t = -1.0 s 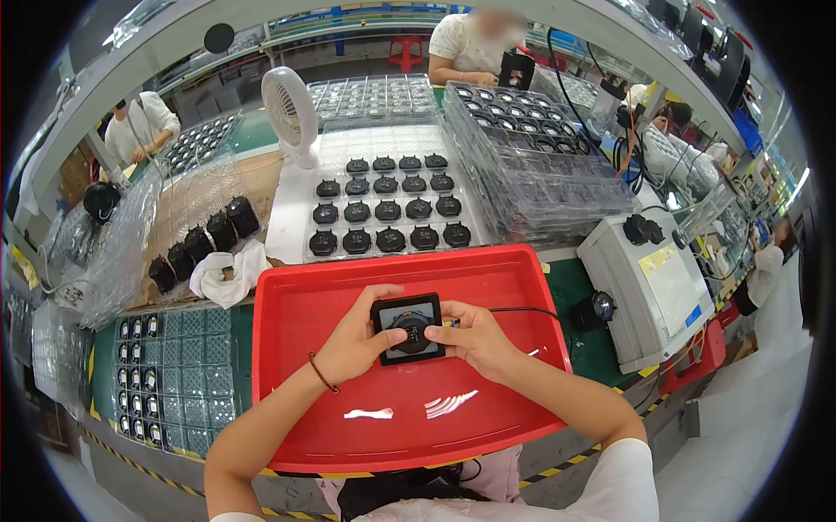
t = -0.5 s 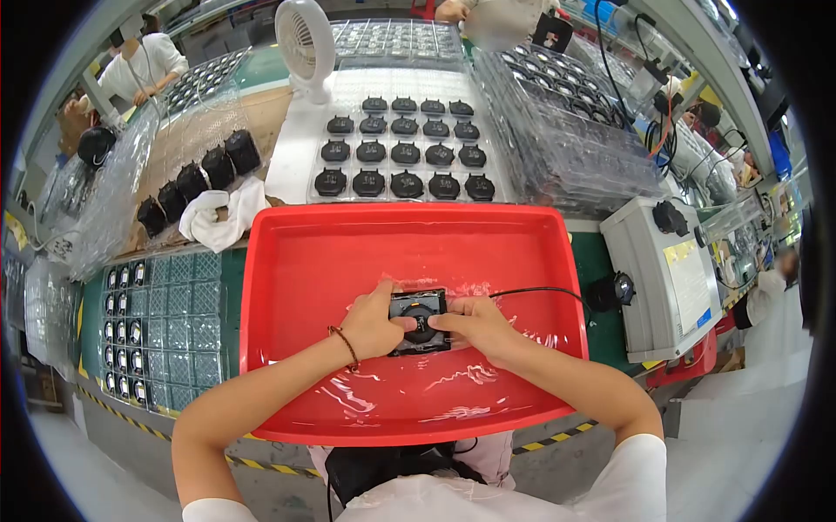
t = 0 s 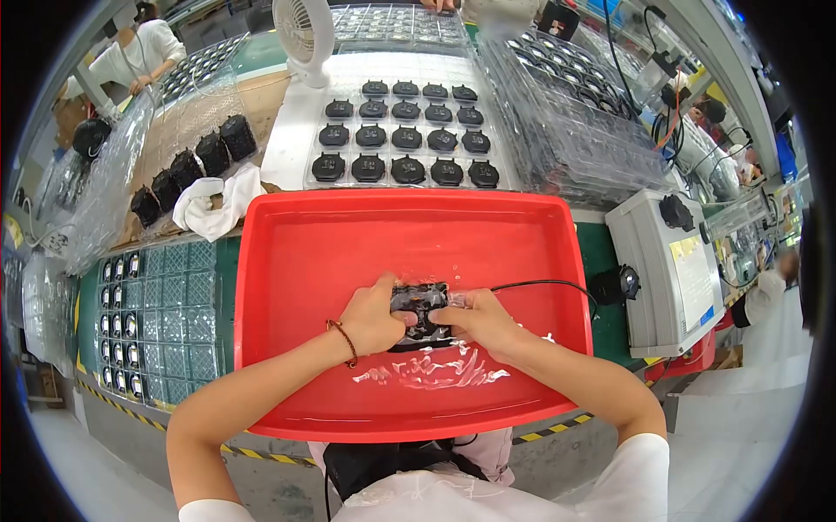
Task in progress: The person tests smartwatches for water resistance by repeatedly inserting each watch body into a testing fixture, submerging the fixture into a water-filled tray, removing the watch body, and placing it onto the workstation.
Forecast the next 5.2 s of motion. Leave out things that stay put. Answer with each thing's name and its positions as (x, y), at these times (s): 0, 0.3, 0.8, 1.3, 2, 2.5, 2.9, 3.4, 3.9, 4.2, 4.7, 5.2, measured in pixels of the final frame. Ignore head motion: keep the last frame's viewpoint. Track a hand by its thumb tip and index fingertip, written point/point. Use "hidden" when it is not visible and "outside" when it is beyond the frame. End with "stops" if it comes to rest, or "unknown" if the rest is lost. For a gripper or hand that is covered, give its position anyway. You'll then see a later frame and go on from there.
black square testing fixture with cable: (419, 316) (422, 285) (432, 280) (448, 283) (436, 339) (431, 330) (432, 322) (441, 312) (451, 308) (447, 301) (459, 269) (440, 280)
black round smartwatch body: (421, 318) (425, 291) (435, 294) (218, 107) (234, 122) stops
black round smartwatch body: (131, 325) (131, 325) (131, 325) (131, 325) (131, 325) (131, 325) (131, 325) (131, 325) (125, 311) (178, 237) (424, 267) (437, 285)
left hand: (408, 317)/(397, 294) (415, 294)/(406, 257) (447, 331)/(457, 268) (231, 129)/(224, 86) (215, 132)/(241, 115) (211, 122)/(227, 110) (145, 141)/(154, 130) (130, 329)/(127, 311) (127, 316)/(117, 297) (167, 224)/(182, 212) (396, 242)/(428, 243) (436, 317)/(439, 237)
right hand: (434, 314)/(427, 312) (445, 296)/(435, 272) (453, 295)/(447, 264) (490, 255)/(472, 268) (461, 360)/(468, 325) (453, 344)/(461, 317) (460, 323)/(466, 306) (458, 304)/(463, 290) (459, 303)/(470, 283) (465, 282)/(467, 272) (489, 246)/(471, 247) (467, 270)/(448, 264)

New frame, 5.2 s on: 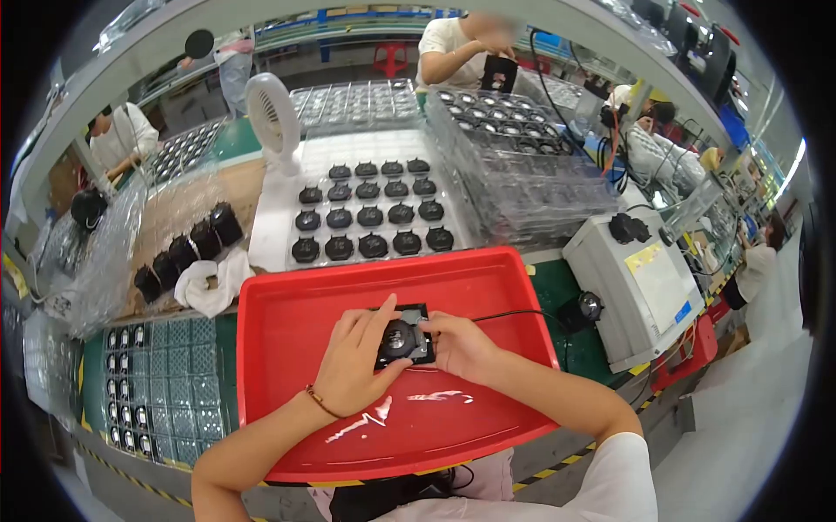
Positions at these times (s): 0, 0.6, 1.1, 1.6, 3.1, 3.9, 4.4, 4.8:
black square testing fixture with cable: (405, 335) (399, 338) (395, 341) stops
left hand: (403, 365)/(394, 300) (406, 367)/(395, 300) (396, 344)/(384, 306) (387, 348)/(382, 320) (389, 346)/(383, 324) stops
right hand: (425, 323)/(410, 321) (416, 333)/(405, 323) (414, 338)/(408, 320) (411, 340)/(405, 327) (419, 334)/(406, 330) stops

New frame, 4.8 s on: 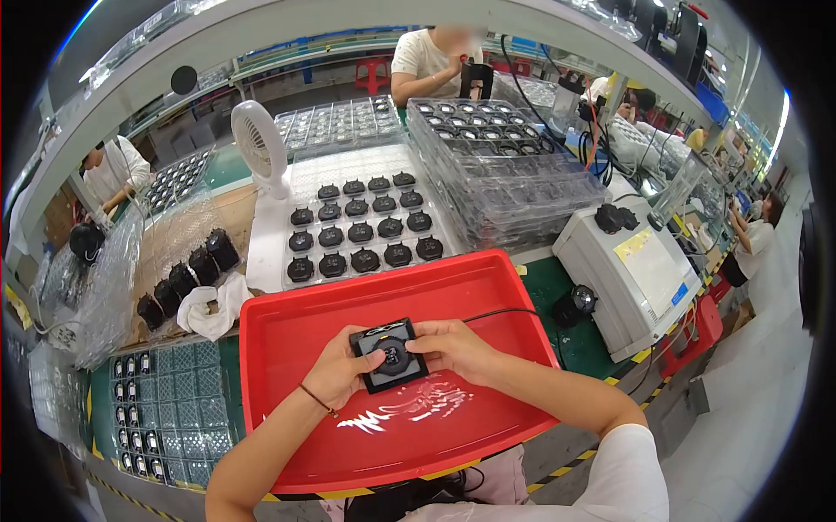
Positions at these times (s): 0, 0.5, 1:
black square testing fixture with cable: (389, 355) (389, 354) (396, 373)
black round smartwatch body: (391, 355) (391, 354) (397, 376)
left hand: (385, 352)/(377, 337) (384, 352)/(377, 336) (390, 376)/(373, 357)
right hand: (411, 341)/(398, 338) (409, 345)/(397, 339) (407, 369)/(403, 363)

